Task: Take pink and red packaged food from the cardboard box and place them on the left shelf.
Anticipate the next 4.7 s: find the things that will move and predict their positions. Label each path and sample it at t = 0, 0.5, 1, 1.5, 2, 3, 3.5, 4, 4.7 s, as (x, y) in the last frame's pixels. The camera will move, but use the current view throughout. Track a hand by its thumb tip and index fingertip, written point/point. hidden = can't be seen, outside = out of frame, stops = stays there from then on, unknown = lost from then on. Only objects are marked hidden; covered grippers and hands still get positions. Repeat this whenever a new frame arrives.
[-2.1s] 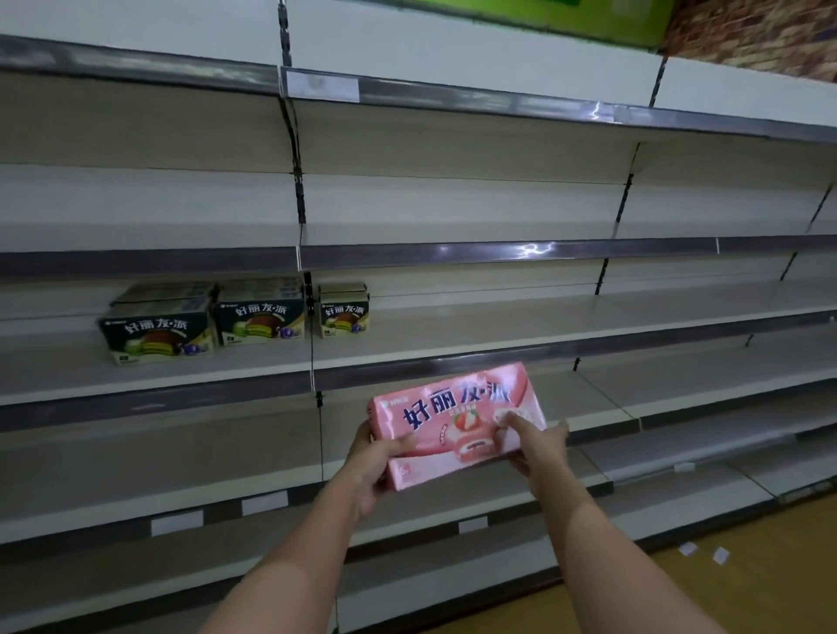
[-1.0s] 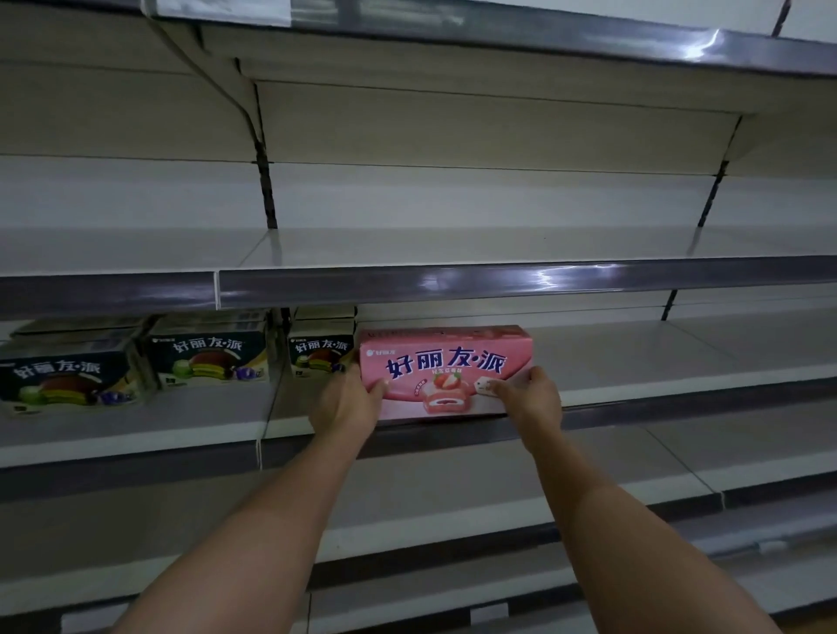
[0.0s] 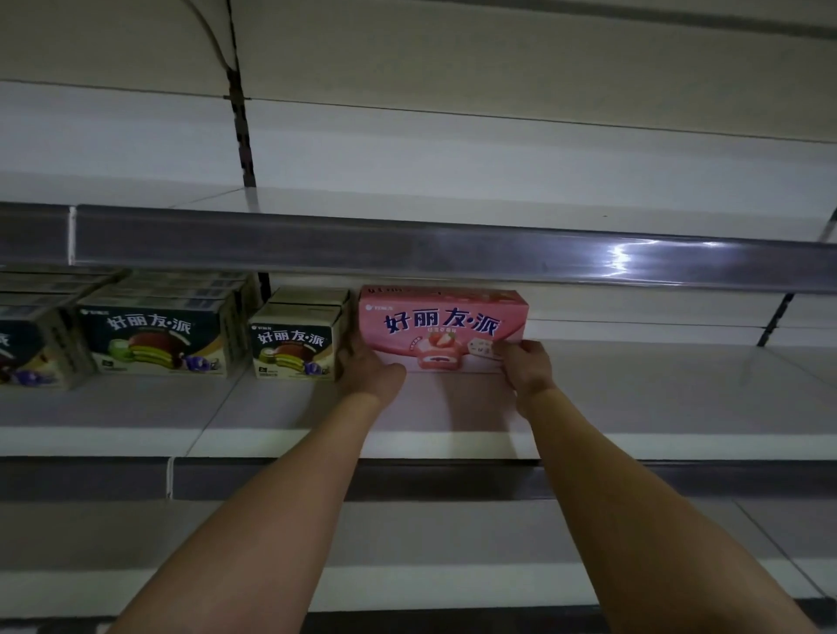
left hand: (398, 372)/(361, 326) (410, 355)/(369, 318) (413, 355)/(368, 317) (418, 367)/(400, 361) (471, 435)/(459, 419) outside unknown
right hand: (491, 351)/(491, 346) (481, 336)/(485, 335) (478, 337)/(494, 342) (531, 369)/(556, 380) (614, 496)/(633, 495) unknown

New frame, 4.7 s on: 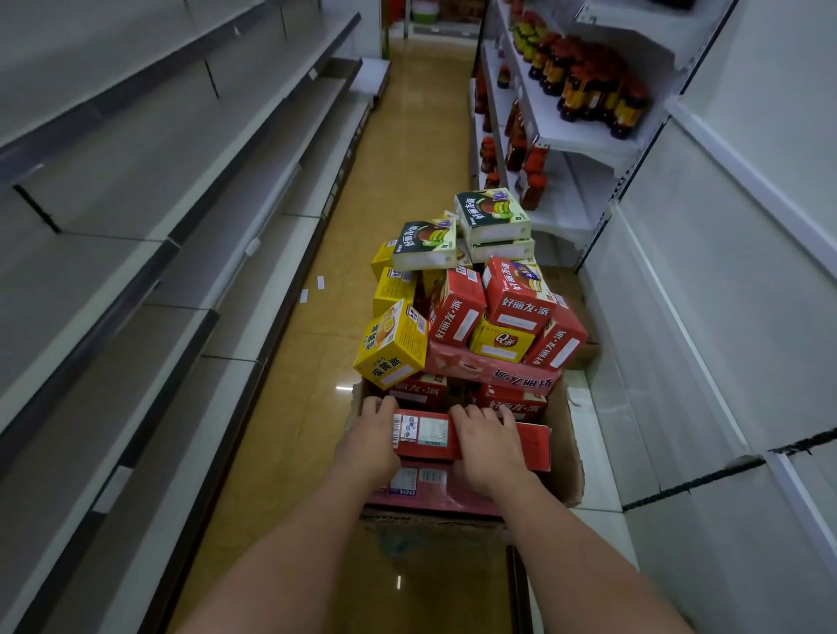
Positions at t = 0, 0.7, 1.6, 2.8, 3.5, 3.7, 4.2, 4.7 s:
red chocolate pie box: (464, 439) (399, 463) outside outside outside outside outside outside
left hand: (396, 452)/(394, 408) (332, 369)/(280, 302) outside outside outside outside outside outside
right hand: (452, 451)/(449, 402) (393, 402)/(405, 350) (9, 339)/(26, 372) outside outside outside outside outside

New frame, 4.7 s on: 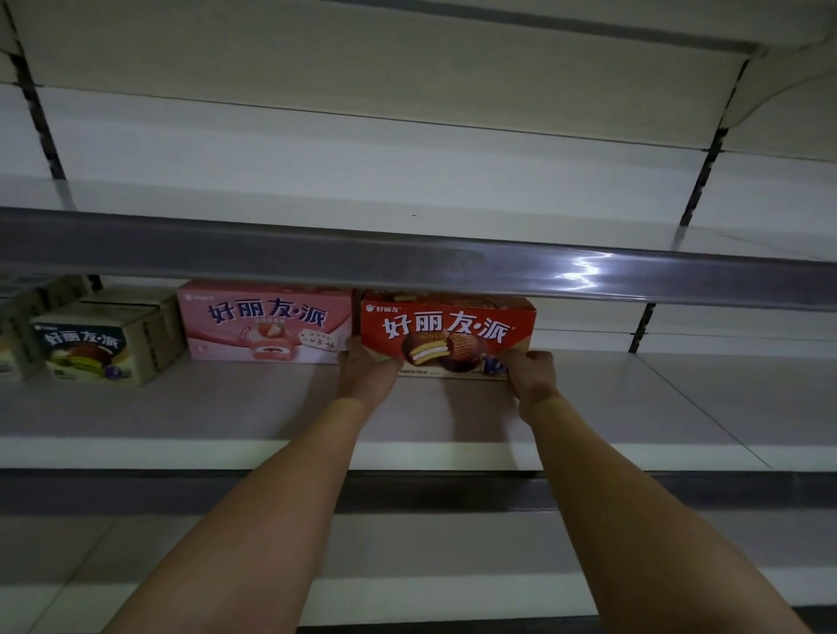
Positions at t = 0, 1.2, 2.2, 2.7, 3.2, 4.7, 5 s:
red chocolate pie box: (446, 337) (442, 333) (411, 334) (393, 334) stops
left hand: (402, 358)/(366, 334) (395, 352)/(363, 326) (462, 387)/(457, 377) (578, 564)/(578, 537) outside unknown
right hand: (494, 338)/(501, 351) (488, 371)/(509, 352) (537, 419)/(576, 402) outside unknown

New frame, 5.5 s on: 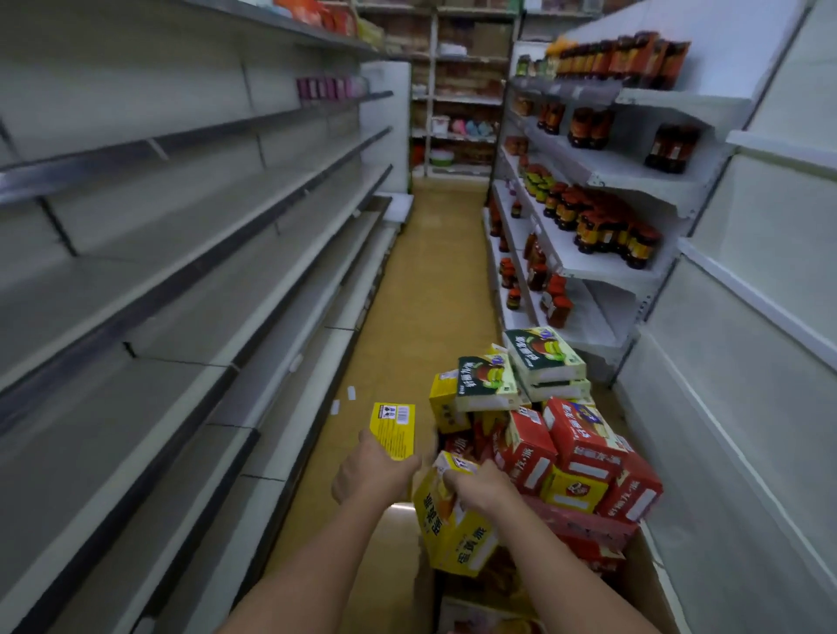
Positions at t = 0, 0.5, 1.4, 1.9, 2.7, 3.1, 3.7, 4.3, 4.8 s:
yellow egg pie box: (391, 431) (210, 452) hidden outside outside outside (7, 288) (44, 253) (39, 251)
yellow egg pie box: (455, 514) (283, 479) outside outside outside outside (73, 252) (87, 272) (83, 279)
left hand: (425, 449)/(385, 438) (240, 490)/(196, 450) unknown
right hand: (441, 469)/(479, 466) (262, 447)/(306, 452) outside outside (49, 336)/(36, 337) (36, 304)/(24, 306) (95, 266)/(89, 269) (109, 280)/(85, 269) (109, 288)/(85, 279)

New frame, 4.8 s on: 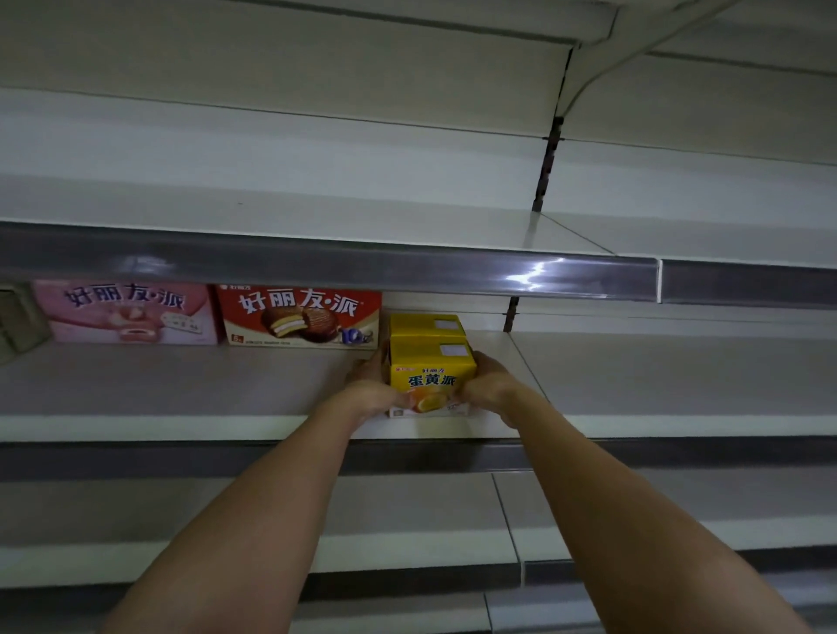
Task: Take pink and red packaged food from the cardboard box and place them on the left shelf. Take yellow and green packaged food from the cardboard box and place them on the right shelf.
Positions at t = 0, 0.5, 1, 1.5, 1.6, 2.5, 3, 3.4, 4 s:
yellow egg pie box: (425, 325) (422, 306) (419, 298) (419, 310) (422, 310) (451, 314) stops
yellow egg pie box: (432, 375) (424, 350) (421, 337) stops
left hand: (422, 412)/(403, 353) (417, 365)/(410, 338) (390, 346)/(386, 336) (394, 353)/(399, 355) (391, 351)/(397, 357) (302, 440)/(309, 476) outside outside unknown
right hand: (450, 398)/(446, 371) (446, 367)/(451, 344) (439, 355)/(432, 344) (432, 351)/(439, 348) (441, 353)/(455, 350) (420, 408)/(413, 406) (307, 550)/(300, 517) outside unknown

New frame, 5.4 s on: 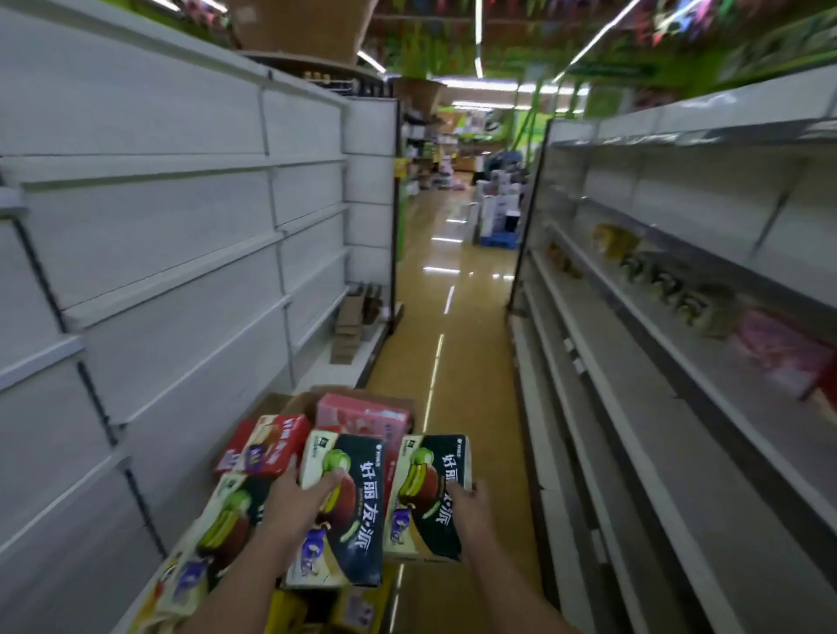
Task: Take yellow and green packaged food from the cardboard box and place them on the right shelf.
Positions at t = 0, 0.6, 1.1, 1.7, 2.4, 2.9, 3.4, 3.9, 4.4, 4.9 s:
green matcha pie box: (429, 497) (554, 493) (549, 489) (585, 398) (552, 343) (564, 302) (595, 276) (625, 280) (651, 294) (651, 305)
green matcha pie box: (337, 509) (485, 497) (497, 508) (572, 421) (550, 356) hidden hidden hidden (657, 270) (658, 280)
left hand: (342, 474)/(330, 472) (495, 460)/(479, 463) (535, 436)/(518, 461) (534, 366)/(552, 389) (523, 311)/(535, 345) (536, 278)/(544, 296) (581, 260)/(574, 269) (607, 268)/(609, 269) (626, 285)/(632, 280) (625, 287)/(634, 283)
right hand: (446, 485)/(451, 486) (576, 485)/(554, 500) (564, 471)/(544, 492) (609, 402)/(589, 418) (569, 336)/(573, 342) (580, 291)/(577, 299) (607, 267)/(610, 277) (629, 277)/(630, 278) (640, 292)/(661, 289) (639, 299)/(659, 301)

